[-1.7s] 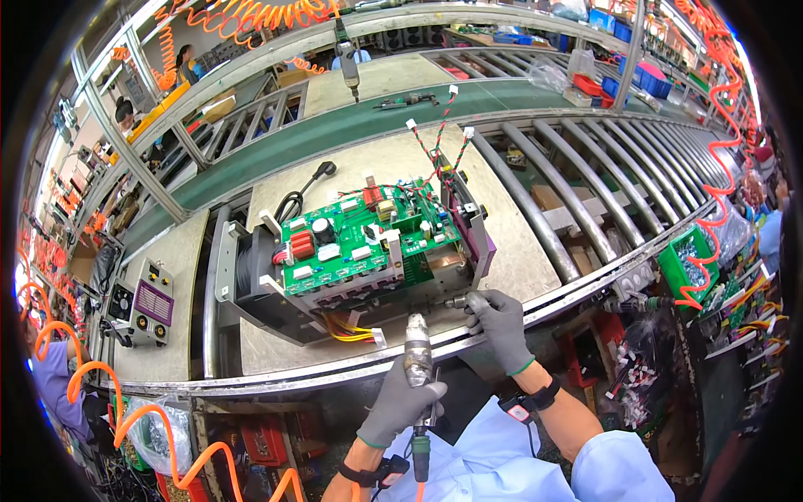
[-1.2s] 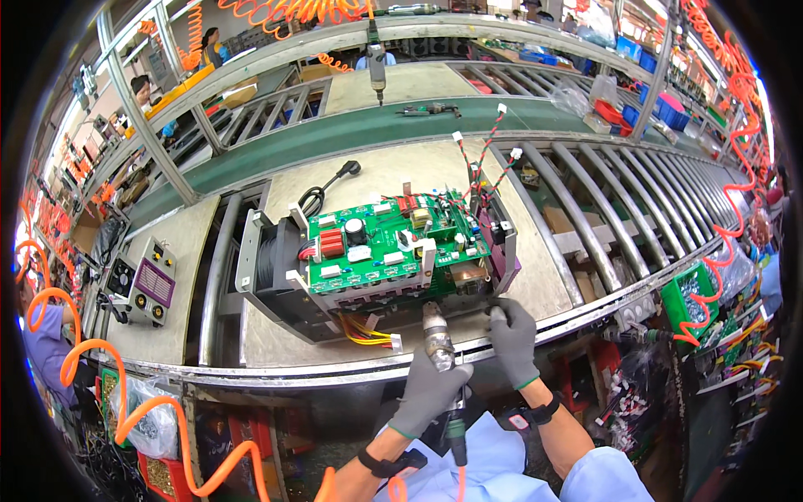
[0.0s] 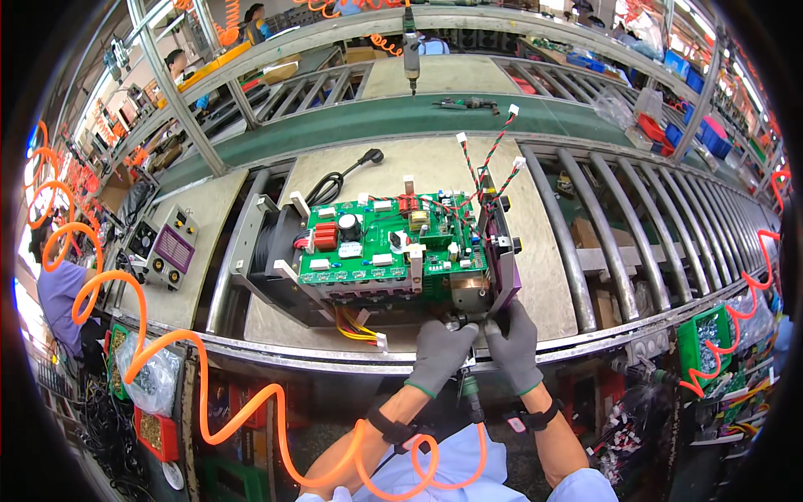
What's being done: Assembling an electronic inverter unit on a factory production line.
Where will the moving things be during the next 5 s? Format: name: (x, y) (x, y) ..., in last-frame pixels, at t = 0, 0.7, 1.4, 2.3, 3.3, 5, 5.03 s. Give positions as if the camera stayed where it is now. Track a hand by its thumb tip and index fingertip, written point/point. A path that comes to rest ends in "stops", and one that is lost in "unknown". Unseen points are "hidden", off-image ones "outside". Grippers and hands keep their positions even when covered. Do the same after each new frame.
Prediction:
inverter unit with green circuit board: (379, 260) (380, 259) (381, 255) (404, 245) (664, 247) hidden hidden
grey chassis with fan and purple panel: (161, 247) (161, 247) (161, 247) (161, 247) (161, 247) (227, 247) (233, 245)
pneumatic screwdriver with orange hose: (464, 368) (449, 368) (446, 362) (368, 416) (190, 358) (176, 348) (176, 348)
beige pallet board: (404, 241) (404, 241) (404, 241) (363, 258) (575, 216) (655, 199) (655, 199)
beige pallet board: (179, 251) (179, 251) (179, 251) (179, 251) (179, 251) (254, 253) (263, 251)
left hand: (472, 327)/(457, 340) (467, 321)/(458, 336) (463, 319)/(445, 336) (402, 385)/(410, 395) (194, 349)/(198, 352) (373, 314)/(339, 299) (380, 316)/(350, 301)
right hand: (490, 321)/(500, 305) (491, 323)/(499, 307) (488, 323)/(500, 306) (505, 312)/(516, 292) (617, 321)/(627, 308) (521, 318)/(524, 298) (510, 313)/(513, 292)

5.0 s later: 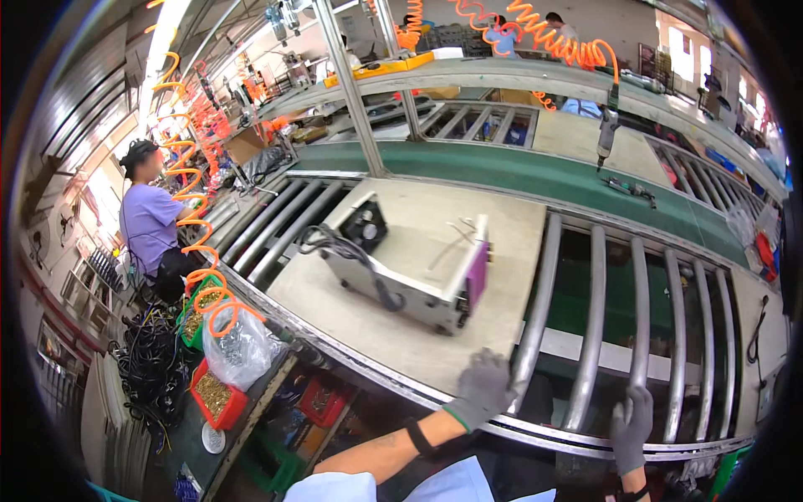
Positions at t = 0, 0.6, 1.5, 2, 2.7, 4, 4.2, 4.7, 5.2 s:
grey chassis with fan and purple panel: (408, 270) (568, 320) (583, 368) (572, 373) (572, 373) (549, 355) stops
beige pallet board: (420, 279) (533, 304) stops
left hand: (520, 382)/(496, 359) (492, 283)/(506, 273) (503, 298)/(507, 278) (560, 351)/(552, 343) (463, 314)/(470, 325) (230, 394)/(228, 387) (223, 389)/(221, 386) (213, 380)/(212, 376) (226, 383)/(225, 381)
right hand: (622, 411)/(632, 394) (588, 353)/(602, 332) (622, 329)/(624, 325) (612, 292)/(615, 280) (535, 388)/(545, 343) (568, 375)/(577, 347) (596, 390)/(604, 363) (616, 384)/(632, 356) (606, 385)/(628, 359)

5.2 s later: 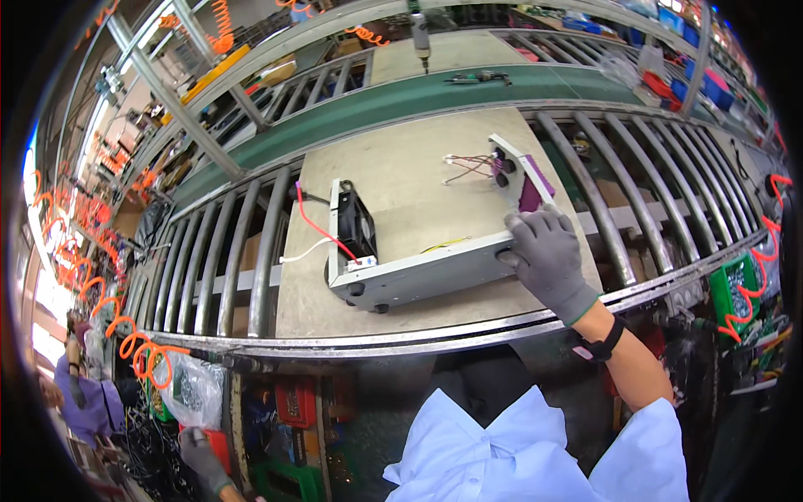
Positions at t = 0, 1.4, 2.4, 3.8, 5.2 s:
pneumatic screwdriver with red hose: hidden (630, 364) (455, 401) (425, 387) (520, 365)
left hand: (199, 430)/(198, 429) (291, 378)/(291, 376) (375, 352)/(390, 353) (200, 392)/(193, 381) (440, 310)/(442, 302)
right hand: (506, 257)/(512, 220) (640, 375)/(645, 370) (466, 436)/(466, 403) (438, 421)/(436, 399) (512, 404)/(524, 377)

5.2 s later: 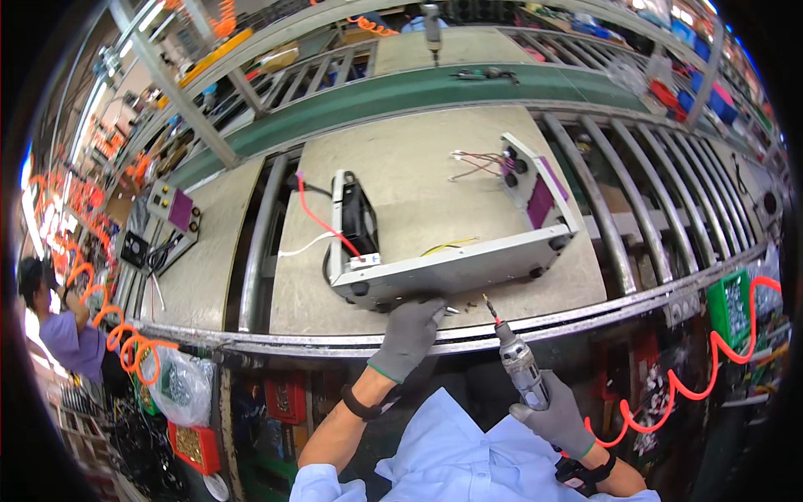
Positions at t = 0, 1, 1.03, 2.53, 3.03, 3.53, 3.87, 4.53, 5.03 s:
grey chassis with fan and purple panel: (445, 254) (445, 254) (445, 254) (459, 256) (458, 260) (466, 255) stops
pneumatic screwdriver with red hose: (522, 370) (523, 351) (522, 349) (517, 352) (516, 348) (509, 348) (508, 349) (533, 367) (508, 385)
left hand: (443, 311)/(444, 303) (175, 395)/(169, 389) (170, 398)/(164, 391) (486, 213)/(483, 220) (488, 239)/(487, 244) (482, 242)/(479, 251) (484, 231)/(481, 234) (474, 306)/(474, 299) (471, 312)/(473, 323)
right hand: (513, 410)/(526, 383) (517, 389)/(525, 372) (517, 389)/(525, 371) (503, 390)/(516, 373) (503, 392)/(508, 381) (501, 377)/(498, 382) (500, 379)/(501, 376) (522, 400)/(530, 395) (501, 422)/(512, 401)

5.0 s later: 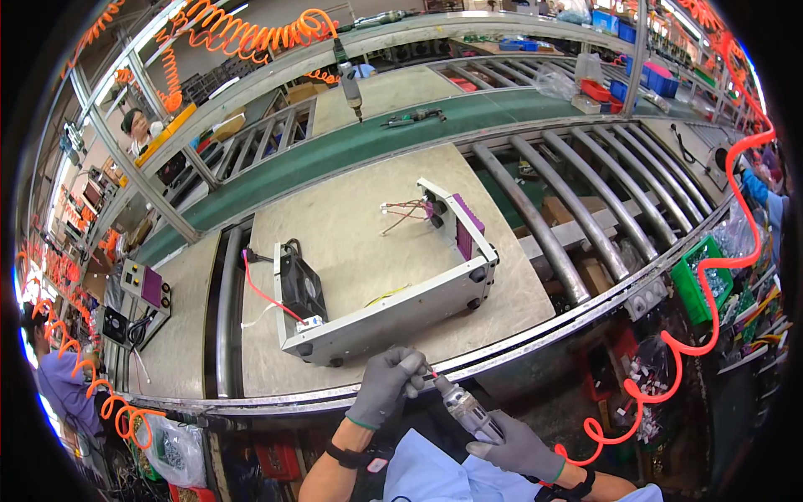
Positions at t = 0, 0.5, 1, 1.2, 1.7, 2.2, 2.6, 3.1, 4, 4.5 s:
grey chassis with fan and purple panel: (389, 305) (389, 305) (389, 305) (389, 305) (399, 311) (391, 326) (387, 330) (388, 331) (386, 319) (386, 321)
pneumatic screwdriver with red hose: (470, 414) (466, 424) (471, 384) (468, 383) (462, 385) (459, 391) (456, 392) (454, 394) (459, 389) (457, 383)
left hand: (418, 354)/(423, 363) (412, 377)/(420, 384) (399, 356)/(399, 344) (379, 309)/(383, 298) (415, 278)/(415, 281) (423, 320)/(427, 320) (420, 321)/(417, 325) (419, 322)/(414, 326) (405, 316)/(408, 316) (405, 318)/(408, 318)
right hand: (470, 449)/(479, 428) (472, 458)/(478, 442) (469, 412)/(477, 405) (465, 411)/(474, 406) (458, 412)/(467, 412) (454, 419)/(463, 419) (455, 416)/(459, 419) (453, 417)/(458, 419) (457, 415)/(463, 414) (454, 409)/(462, 410)

